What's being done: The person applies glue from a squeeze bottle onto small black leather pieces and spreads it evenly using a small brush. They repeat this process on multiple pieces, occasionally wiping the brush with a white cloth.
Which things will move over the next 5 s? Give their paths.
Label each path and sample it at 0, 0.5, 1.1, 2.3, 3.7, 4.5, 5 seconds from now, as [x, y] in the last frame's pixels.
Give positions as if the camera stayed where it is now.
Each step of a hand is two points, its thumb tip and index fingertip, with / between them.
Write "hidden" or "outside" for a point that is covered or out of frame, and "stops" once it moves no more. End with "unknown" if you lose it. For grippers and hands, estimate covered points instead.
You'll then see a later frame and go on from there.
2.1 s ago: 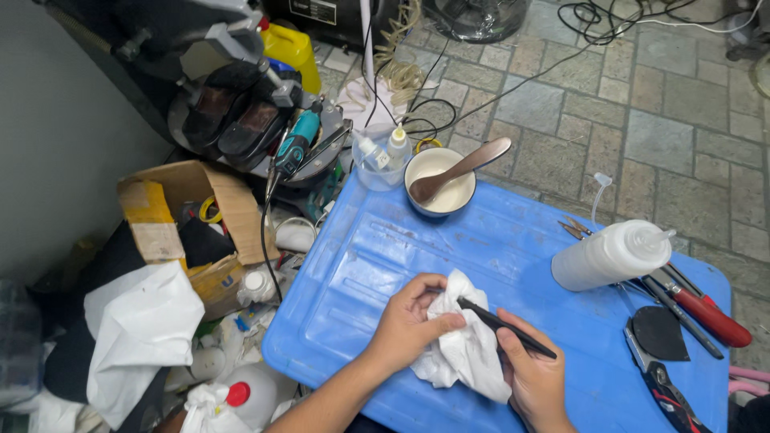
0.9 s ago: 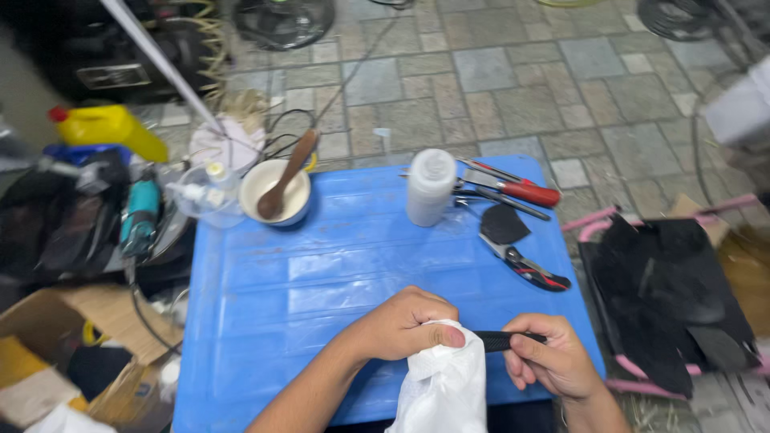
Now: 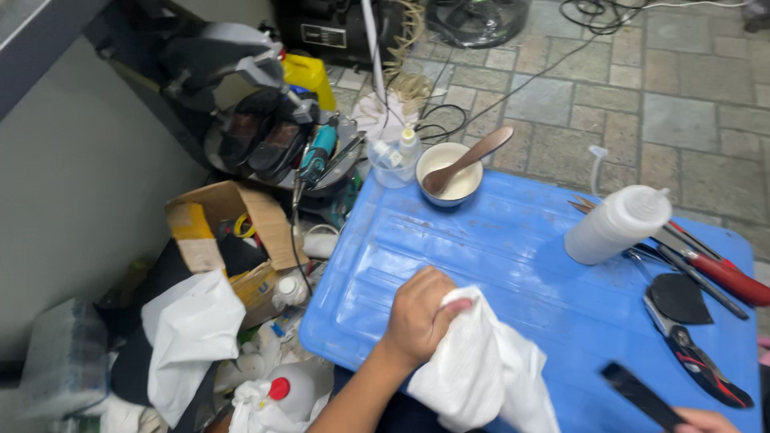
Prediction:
small black brush: [650, 402] outside outside outside outside outside outside
white cloth: [481, 363] outside outside outside stops
left hand: [474, 301]/[463, 297] outside/[520, 431] outside outside outside outside outside
right hand: [659, 397]/[658, 390] outside outside outside outside outside outside

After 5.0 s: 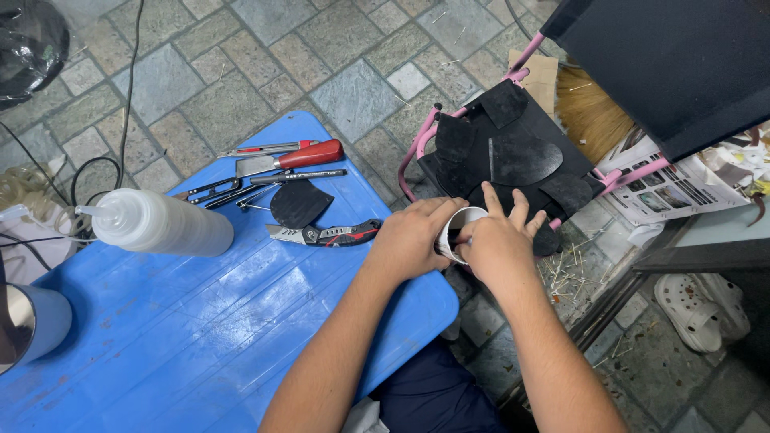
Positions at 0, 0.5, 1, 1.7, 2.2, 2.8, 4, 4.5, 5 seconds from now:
small black brush: [457, 237] [456, 234] [477, 233] [504, 231] [508, 225] [577, 264] [540, 292] [561, 292] [418, 347]
white cloth: [365, 417] [365, 417] [365, 417] [365, 417] [365, 417] hidden [376, 414] outside outside
white cup: [457, 233] [461, 232] [447, 231] [468, 230] [471, 236] [551, 274] [519, 294] stops
thin blue and white stick: hidden [470, 235] [462, 238] [452, 242] [471, 244] hidden hidden hidden hidden
left hand: [450, 262]/[463, 201] [447, 255]/[463, 200] [445, 258]/[462, 201] [456, 262]/[458, 197] [463, 271]/[465, 202] [556, 302]/[557, 244] outside/[424, 431] outside/[352, 417] outside
right hand: [462, 256]/[458, 242] [487, 253]/[485, 242] [456, 238]/[459, 237] [540, 227]/[541, 215] [553, 223]/[555, 212] [597, 264]/[602, 251] [549, 288]/[555, 290] [583, 288]/[590, 290] unknown

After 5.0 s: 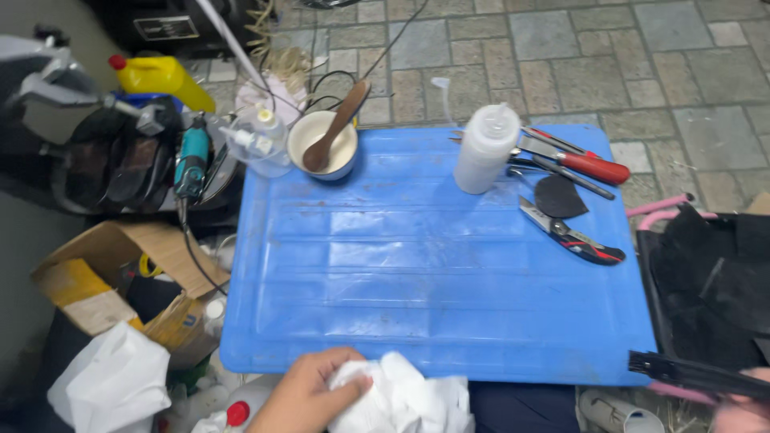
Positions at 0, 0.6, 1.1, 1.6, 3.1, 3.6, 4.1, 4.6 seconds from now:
small black brush: [602, 400] [373, 292] [398, 292] [388, 290] [400, 273] [403, 283] [392, 275] [400, 261]
white cloth: [403, 399] [370, 322] [364, 333] [371, 323] [369, 309] [388, 307] [365, 292] [362, 287]
left hand: [370, 383]/[372, 380] [296, 311]/[317, 297] [336, 303]/[328, 295] [344, 314]/[319, 273] [332, 274]/[311, 247] [359, 271]/[361, 249] [317, 259]/[328, 243] [342, 255]/[304, 246]

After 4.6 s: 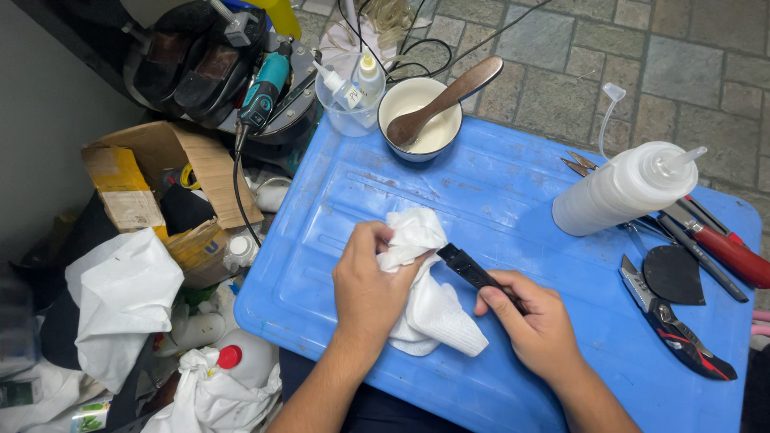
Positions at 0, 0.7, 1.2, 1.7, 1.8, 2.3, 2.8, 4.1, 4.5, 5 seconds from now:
small black brush: [479, 277] [475, 290] [473, 285] [519, 279] [476, 276] [477, 292] [478, 280] [491, 285] [499, 277] [512, 290]
white cloth: [427, 289] [453, 326] [428, 307] [427, 277] [439, 285] [457, 304] [399, 310] [226, 348] stops
left hand: [427, 253]/[391, 230] [429, 277]/[437, 253] [401, 246]/[403, 235] [390, 238]/[386, 224] [405, 242]/[404, 230] [443, 273]/[441, 257] [367, 276]/[368, 266] [441, 268]/[456, 264] [472, 294]/[463, 260] [310, 277]/[320, 279]
right hand: [487, 295]/[477, 281] [471, 301]/[469, 288] [492, 291]/[471, 295] [527, 283]/[510, 278] [496, 289]/[485, 283] [475, 297]/[472, 288] [495, 290]/[483, 295] [482, 301]/[497, 283] [487, 285]/[507, 273] [497, 299]/[516, 274]

